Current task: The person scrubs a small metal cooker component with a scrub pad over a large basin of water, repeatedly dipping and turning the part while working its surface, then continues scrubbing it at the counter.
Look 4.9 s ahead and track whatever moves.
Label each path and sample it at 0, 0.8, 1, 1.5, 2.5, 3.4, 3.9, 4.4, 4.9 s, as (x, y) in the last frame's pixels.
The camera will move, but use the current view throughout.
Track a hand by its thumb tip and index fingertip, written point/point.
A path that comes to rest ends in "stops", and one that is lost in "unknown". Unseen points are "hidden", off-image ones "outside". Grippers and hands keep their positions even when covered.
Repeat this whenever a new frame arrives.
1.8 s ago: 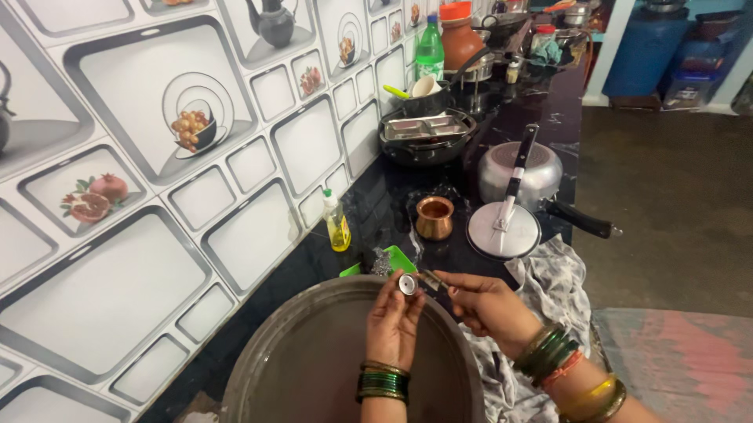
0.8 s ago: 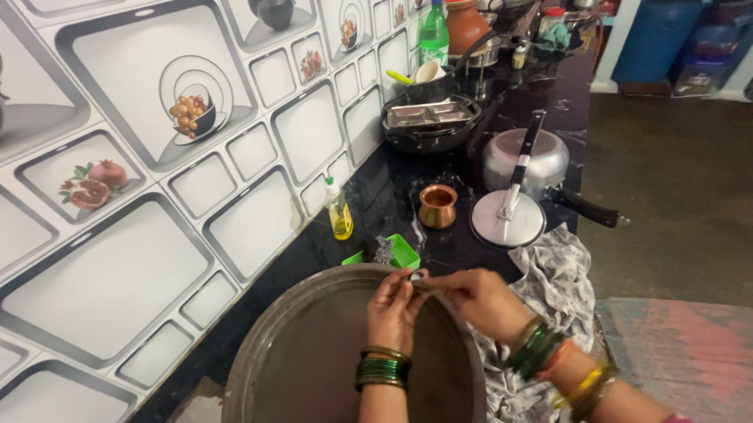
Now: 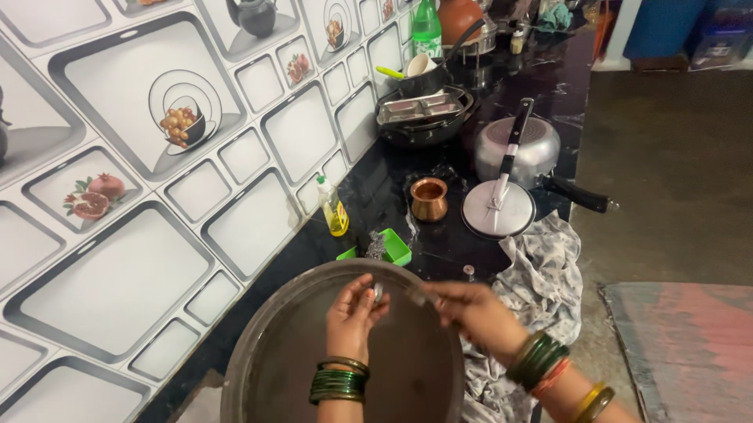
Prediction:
small scrubbing toothbrush: (428, 297) (401, 284) (393, 283) (382, 289) (383, 294) (394, 285) (391, 282) (393, 282) (379, 291)
left hand: (374, 293)/(374, 280) (384, 298)/(380, 277) (378, 294)/(374, 277) (368, 290)/(371, 278) (365, 289)/(369, 278) (373, 289)/(376, 278) (365, 287)/(371, 277) (367, 290)/(376, 281) (359, 288)/(367, 277)
right hand: (445, 308)/(428, 290) (411, 295)/(398, 275) (400, 295)/(385, 274) (399, 295)/(380, 274) (404, 300)/(380, 280) (408, 291)/(386, 271) (409, 291)/(391, 272) (406, 289)/(386, 272) (398, 299)/(371, 284)

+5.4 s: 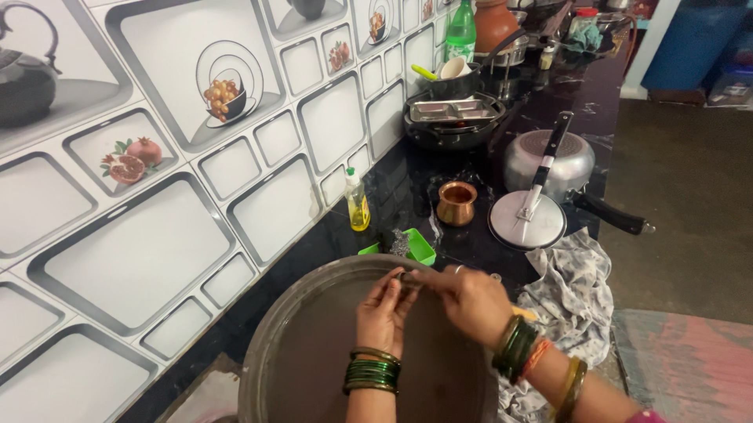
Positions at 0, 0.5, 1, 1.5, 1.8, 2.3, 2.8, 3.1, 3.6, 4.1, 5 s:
round metal pressure cooker weight: (406, 278) (404, 283) (408, 283) (403, 276) (410, 278) (421, 268) (480, 249) (498, 245) (495, 258) (500, 268) (499, 268)
small scrubbing toothbrush: (425, 282) (428, 293) (424, 286) (486, 252) (506, 255) (503, 307) (504, 316) (505, 310) (510, 300) stops
left hand: (392, 281)/(399, 272) (396, 281)/(403, 275) (399, 278)/(405, 272) (408, 288)/(402, 266) (413, 290)/(410, 267) (412, 268)/(418, 256) (473, 249)/(476, 237) (493, 244)/(496, 238) (494, 270)/(498, 252) (495, 278)/(502, 262) (496, 279)/(501, 262)
right hand: (440, 292)/(413, 274) (446, 297)/(411, 282) (440, 292)/(415, 273) (501, 263)/(489, 250) (521, 266)/(510, 254) (517, 318)/(509, 309) (516, 324)/(510, 323) (514, 318)/(509, 314) (522, 307)/(517, 310) stops

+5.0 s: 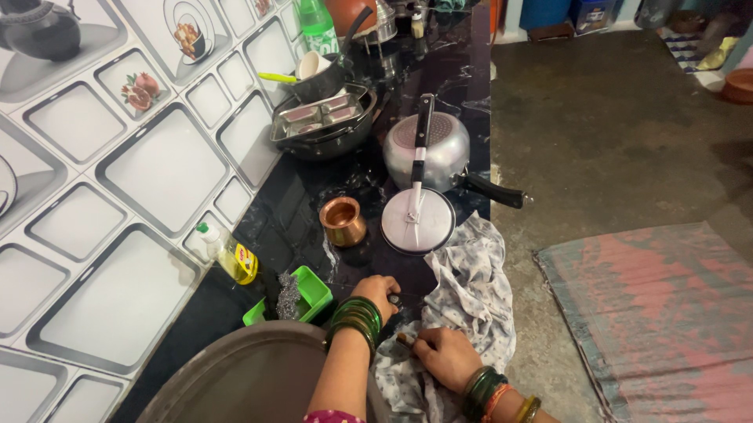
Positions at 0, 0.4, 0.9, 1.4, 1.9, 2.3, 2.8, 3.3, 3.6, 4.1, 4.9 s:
small scrubbing toothbrush: (407, 340) (407, 339) (405, 340) (405, 330) (326, 373) (314, 388) (311, 369) (311, 370) (306, 376) (315, 382) (309, 381)
small black cooker weight cap: hidden hidden hidden hidden hidden hidden hidden (286, 376) (299, 363) (313, 355) (309, 356)
left hand: (393, 311)/(396, 290) (393, 312)/(394, 290) (378, 306)/(379, 281) (302, 397)/(304, 382) outside outside (280, 415)/(295, 403) (281, 392)/(281, 368) (293, 377)/(292, 356) (307, 369)/(306, 351) (303, 367)/(304, 348)
right hand: (418, 343)/(419, 349) (418, 343)/(418, 348) (417, 343)/(419, 348) (417, 331)/(414, 341) (338, 373)/(338, 372) (324, 386)/(327, 377) (324, 371)/(327, 368) (323, 378)/(307, 360) (322, 383)/(305, 363) (334, 386)/(310, 366) (333, 385)/(305, 367)

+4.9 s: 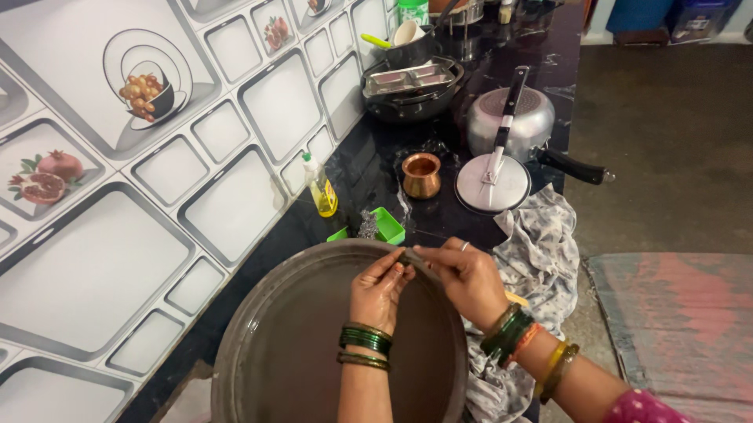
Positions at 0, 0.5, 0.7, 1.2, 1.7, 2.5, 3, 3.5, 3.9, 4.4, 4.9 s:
small scrubbing toothbrush: (419, 261) (413, 262) (417, 260) (415, 257) (419, 266) (404, 257) (416, 254) (421, 265) (421, 251) (421, 264) (425, 252)
small black cooker weight cap: (405, 258) (401, 256) (405, 254) (405, 252) (408, 255) (399, 250) (419, 255) (419, 256) (422, 253) (415, 255) (426, 256)
left hand: (399, 266)/(401, 252) (399, 263)/(400, 248) (400, 264)/(401, 249) (402, 262)/(403, 248) (402, 261)/(404, 247) (401, 259)/(402, 245) (420, 262)/(424, 254) (417, 258)/(420, 247) (420, 260)/(423, 252) (415, 260)/(415, 249) (421, 261)/(424, 252)
right hand: (438, 268)/(418, 249) (430, 272)/(414, 254) (434, 271)/(416, 252) (426, 268)/(418, 249) (425, 275)/(416, 254) (418, 270)/(408, 249) (428, 264)/(420, 246) (426, 269)/(421, 246) (429, 266)/(428, 247) (426, 273)/(428, 253) (432, 269)/(432, 249)

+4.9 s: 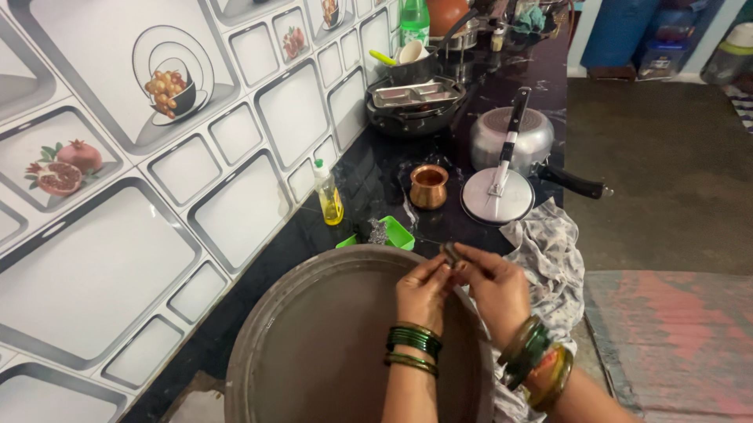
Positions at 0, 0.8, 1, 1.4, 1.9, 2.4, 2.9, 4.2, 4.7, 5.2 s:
small scrubbing toothbrush: (454, 256) (452, 259) (448, 270) (450, 258) (448, 268) (453, 262) (451, 259) (453, 260) (463, 272) (465, 274)
small black cooker weight cap: (451, 262) (449, 263) (438, 263) (447, 263) (439, 262) (443, 263) (449, 264) (448, 264) (438, 254) (438, 254)
left hand: (447, 267)/(449, 258) (444, 267)/(445, 258) (437, 267)/(440, 258) (440, 268)/(441, 259) (439, 267)/(439, 256) (439, 267)/(438, 257) (445, 269)/(446, 259) (445, 269)/(446, 260) (434, 262)/(432, 247) (434, 261)/(435, 246)
right hand: (463, 273)/(461, 254) (459, 273)/(458, 254) (453, 276)/(450, 257) (458, 275)/(456, 254) (452, 273)/(451, 252) (462, 273)/(460, 255) (460, 272)/(457, 252) (462, 275)/(460, 254) (472, 291)/(466, 268) (472, 288)/(465, 270)

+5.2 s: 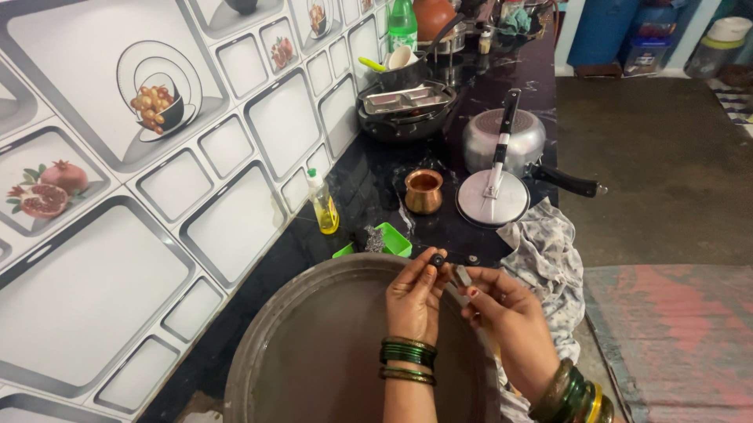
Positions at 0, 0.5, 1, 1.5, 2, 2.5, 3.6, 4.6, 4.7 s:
small scrubbing toothbrush: (465, 280) (454, 278) (453, 279) (466, 270) (468, 274) (465, 270) (461, 293) (473, 267) (466, 262)
small black cooker weight cap: (437, 260) (440, 262) (443, 270) (454, 268) (453, 267) (457, 269) (449, 271) (458, 267) (461, 266)
left hand: (433, 267)/(432, 252) (435, 270)/(436, 256) (440, 273)/(439, 263) (446, 274)/(449, 263) (448, 273)/(448, 264) (453, 275)/(450, 269) (440, 268)/(444, 263) (452, 271)/(453, 262) (454, 273)/(455, 263)
right hand: (472, 293)/(464, 275) (463, 290)/(451, 266) (458, 284)/(449, 264) (469, 277)/(463, 260) (476, 282)/(468, 261) (471, 280)/(464, 263) (469, 302)/(463, 281) (483, 280)/(474, 257) (476, 273)/(466, 249)

